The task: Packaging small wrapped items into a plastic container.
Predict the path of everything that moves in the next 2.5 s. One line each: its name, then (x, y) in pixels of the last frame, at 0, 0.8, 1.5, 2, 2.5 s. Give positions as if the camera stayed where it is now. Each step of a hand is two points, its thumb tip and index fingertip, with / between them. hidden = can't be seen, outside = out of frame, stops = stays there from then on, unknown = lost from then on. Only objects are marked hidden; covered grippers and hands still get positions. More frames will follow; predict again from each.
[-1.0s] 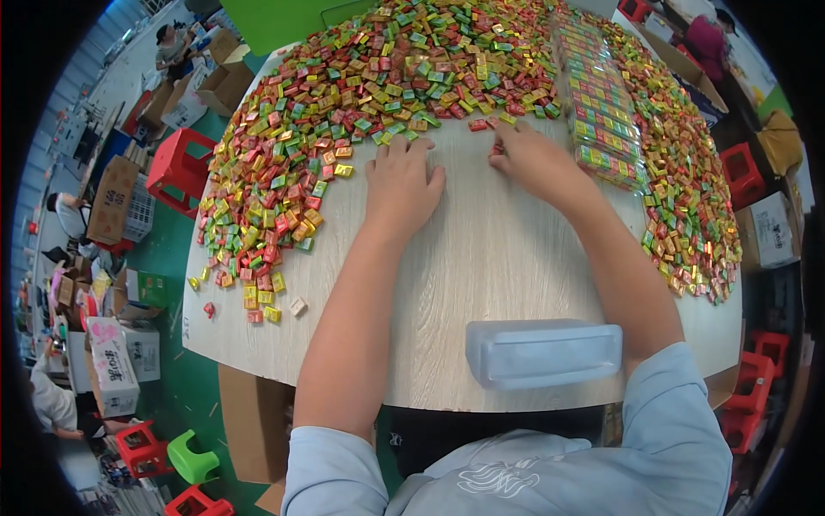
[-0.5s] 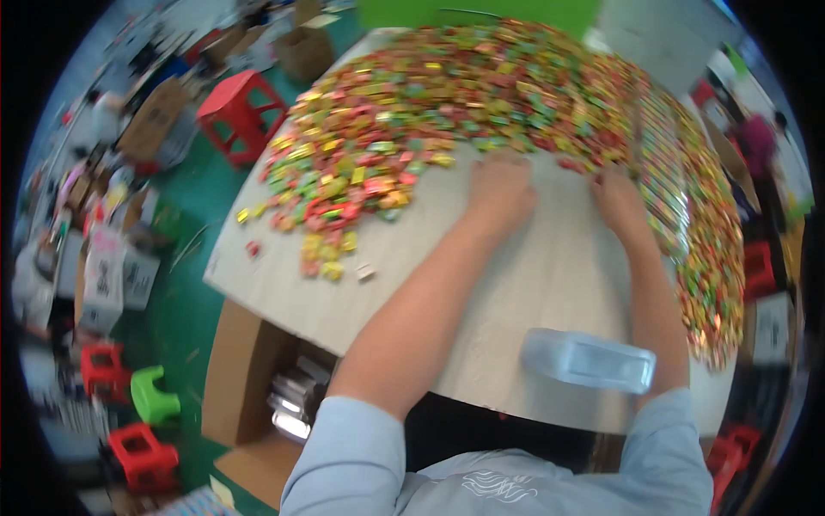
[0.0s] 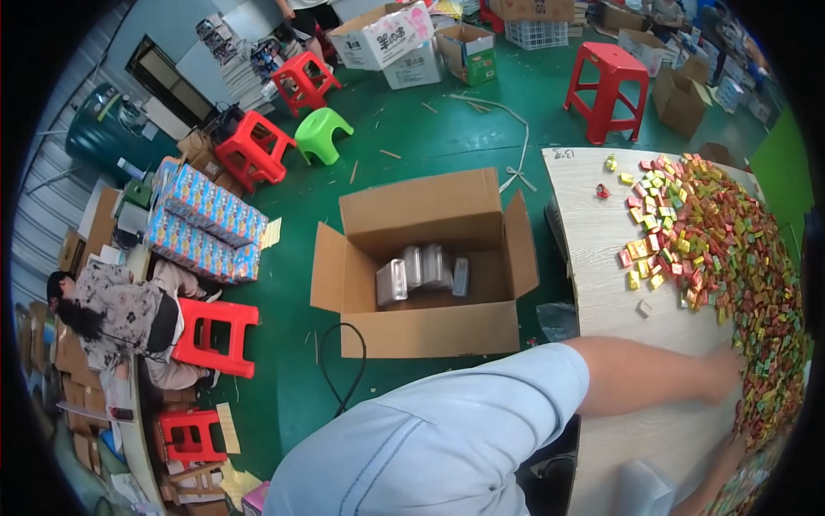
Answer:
left hand: (715, 397)/(726, 383) (712, 392)/(719, 376) (701, 418)/(712, 413) (689, 417)/(702, 406) (689, 417)/(706, 412)
right hand: (736, 433)/(746, 423) (726, 433)/(734, 427) (696, 440)/(703, 433) (690, 438)/(699, 436) (690, 432)/(707, 425)

